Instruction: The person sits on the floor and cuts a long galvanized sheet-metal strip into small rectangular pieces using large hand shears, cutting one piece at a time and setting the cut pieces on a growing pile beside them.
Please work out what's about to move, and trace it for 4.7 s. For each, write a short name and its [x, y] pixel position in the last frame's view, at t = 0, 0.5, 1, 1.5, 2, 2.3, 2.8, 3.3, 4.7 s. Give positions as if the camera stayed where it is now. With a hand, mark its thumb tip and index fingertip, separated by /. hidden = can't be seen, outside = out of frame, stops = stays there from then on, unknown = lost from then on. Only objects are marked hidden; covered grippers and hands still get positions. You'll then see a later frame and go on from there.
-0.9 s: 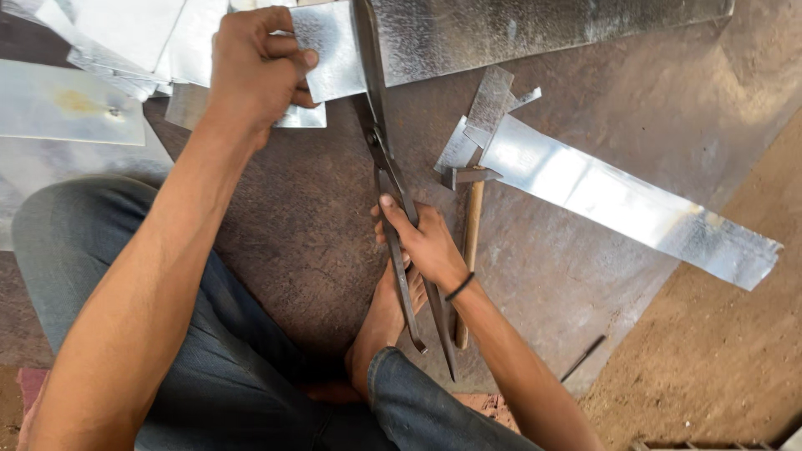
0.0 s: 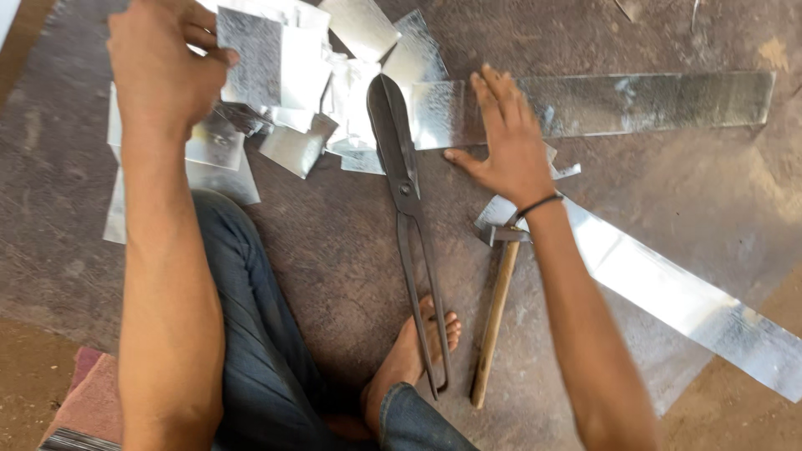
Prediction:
large metal hand shears: [409, 213] [409, 213] [409, 213] [409, 213] [409, 213] [409, 213] [417, 246] [426, 222] [404, 214]
long galvanized metal strip: [591, 105] [570, 126] [546, 148] [541, 150] [537, 152] [539, 153] [539, 66] [552, 108] [572, 103]
small rectangular metal piece: [249, 56] [331, 123] [344, 180] [361, 182] [365, 182] [367, 175] [357, 46] [392, 113] [237, 49]
left hand: [222, 52]/[212, 24] [309, 130]/[301, 105] [331, 185]/[328, 169] [348, 188]/[344, 173] [351, 184]/[351, 168] [354, 173]/[353, 155] [340, 52]/[350, 19] [378, 113]/[376, 87] [222, 46]/[204, 19]
right hand: [440, 156]/[468, 87] [409, 157]/[428, 106] [368, 221]/[378, 172] [374, 221]/[381, 183] [376, 219]/[386, 179] [387, 247]/[421, 212] [426, 336]/[426, 304] [435, 315]/[437, 285] [446, 161]/[461, 71]

